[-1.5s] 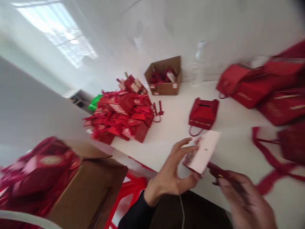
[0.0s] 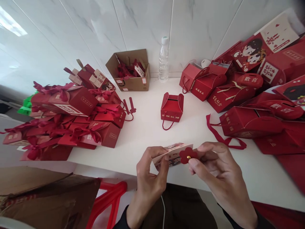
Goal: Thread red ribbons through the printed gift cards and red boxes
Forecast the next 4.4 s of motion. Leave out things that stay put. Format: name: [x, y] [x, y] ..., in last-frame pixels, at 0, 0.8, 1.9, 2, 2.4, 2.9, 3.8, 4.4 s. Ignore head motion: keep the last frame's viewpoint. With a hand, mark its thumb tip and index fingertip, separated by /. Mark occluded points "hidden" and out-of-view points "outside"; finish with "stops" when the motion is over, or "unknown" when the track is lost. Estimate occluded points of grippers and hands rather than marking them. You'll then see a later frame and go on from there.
printed couple gift card: [173, 156] [172, 157] [171, 160] [171, 160] [171, 160] [169, 161] [171, 157] [172, 162]
red flower-ended ribbon strap: [190, 155] [188, 147] hidden hidden [176, 151] [183, 149] [189, 161] [193, 156]
left hand: [165, 156]/[166, 154] [168, 158]/[169, 157] [169, 159]/[168, 160] [168, 159]/[167, 159] [168, 159]/[165, 152] [171, 159]/[173, 154] [173, 169]/[178, 161] [173, 165]/[177, 158]
right hand: [191, 158]/[195, 156] [187, 145]/[185, 145] [170, 144]/[170, 153] [171, 145]/[170, 154] [173, 148]/[170, 159] [179, 151]/[175, 156] [185, 167]/[176, 163] [186, 157]/[179, 159]

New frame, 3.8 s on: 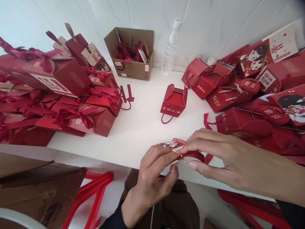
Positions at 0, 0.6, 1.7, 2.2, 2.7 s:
printed couple gift card: [173, 150] [174, 155] [173, 155] [174, 155] [175, 157]
red flower-ended ribbon strap: [193, 155] [197, 150] [188, 145] [193, 147] [193, 153]
left hand: [174, 162]/[182, 154] [174, 158]/[180, 151] [175, 151]/[179, 148] [176, 153]/[181, 148] [176, 161]/[186, 153]
right hand: [189, 160]/[179, 156] [190, 151]/[182, 152] [189, 151]/[187, 154] [191, 152]/[191, 152] [190, 153]/[187, 150]

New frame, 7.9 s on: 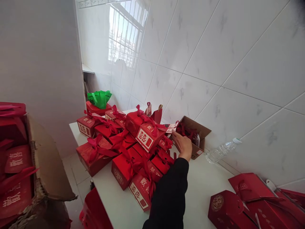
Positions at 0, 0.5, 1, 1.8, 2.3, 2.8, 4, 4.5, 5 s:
red flower-ended ribbon strap: [177, 123] [171, 117] stops
left hand: [189, 126]/[181, 123] [192, 130]/[188, 123] outside outside outside outside outside outside outside

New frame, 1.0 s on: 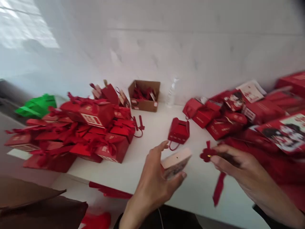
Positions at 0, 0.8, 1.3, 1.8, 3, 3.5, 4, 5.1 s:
printed couple gift card: [175, 163] [178, 167] [175, 169] [174, 168] [181, 171] [178, 173] [180, 171] hidden
red flower-ended ribbon strap: [209, 154] [186, 168] [179, 164] [176, 163] [202, 170] [206, 191] [201, 180] hidden
left hand: [182, 174]/[170, 145] [173, 170]/[179, 169] [170, 165]/[170, 154] [175, 166]/[175, 161] [185, 179]/[186, 178] [187, 183]/[187, 182] [185, 177]/[184, 175] unknown
right hand: [210, 159]/[208, 159] [189, 170]/[183, 170] [184, 164]/[179, 164] [181, 158]/[179, 159] [198, 164]/[187, 153] [195, 176]/[195, 177] [220, 178]/[198, 162] unknown

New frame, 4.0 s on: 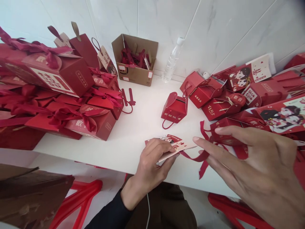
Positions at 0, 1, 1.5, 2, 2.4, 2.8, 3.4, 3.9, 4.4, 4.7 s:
printed couple gift card: [172, 147] hidden hidden [179, 146] [175, 144] [174, 144] [173, 144] [168, 143] [171, 144] [172, 144]
red flower-ended ribbon strap: [194, 156] hidden hidden [185, 148] [183, 155] [182, 156] [181, 153] [176, 158] [175, 157] [173, 156]

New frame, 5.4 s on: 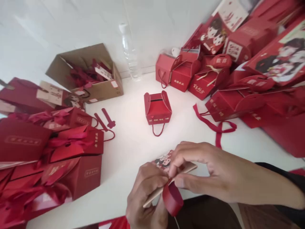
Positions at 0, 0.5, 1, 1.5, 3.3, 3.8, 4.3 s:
printed couple gift card: [167, 172] [167, 173] [186, 161] [184, 168] [173, 175] [178, 185] [168, 187]
red flower-ended ribbon strap: [173, 198] [172, 196] [176, 198] [181, 200] [189, 191] stops
right hand: [174, 183]/[168, 179] [174, 188]/[169, 183] [196, 189]/[191, 167] [206, 198]/[194, 169] unknown

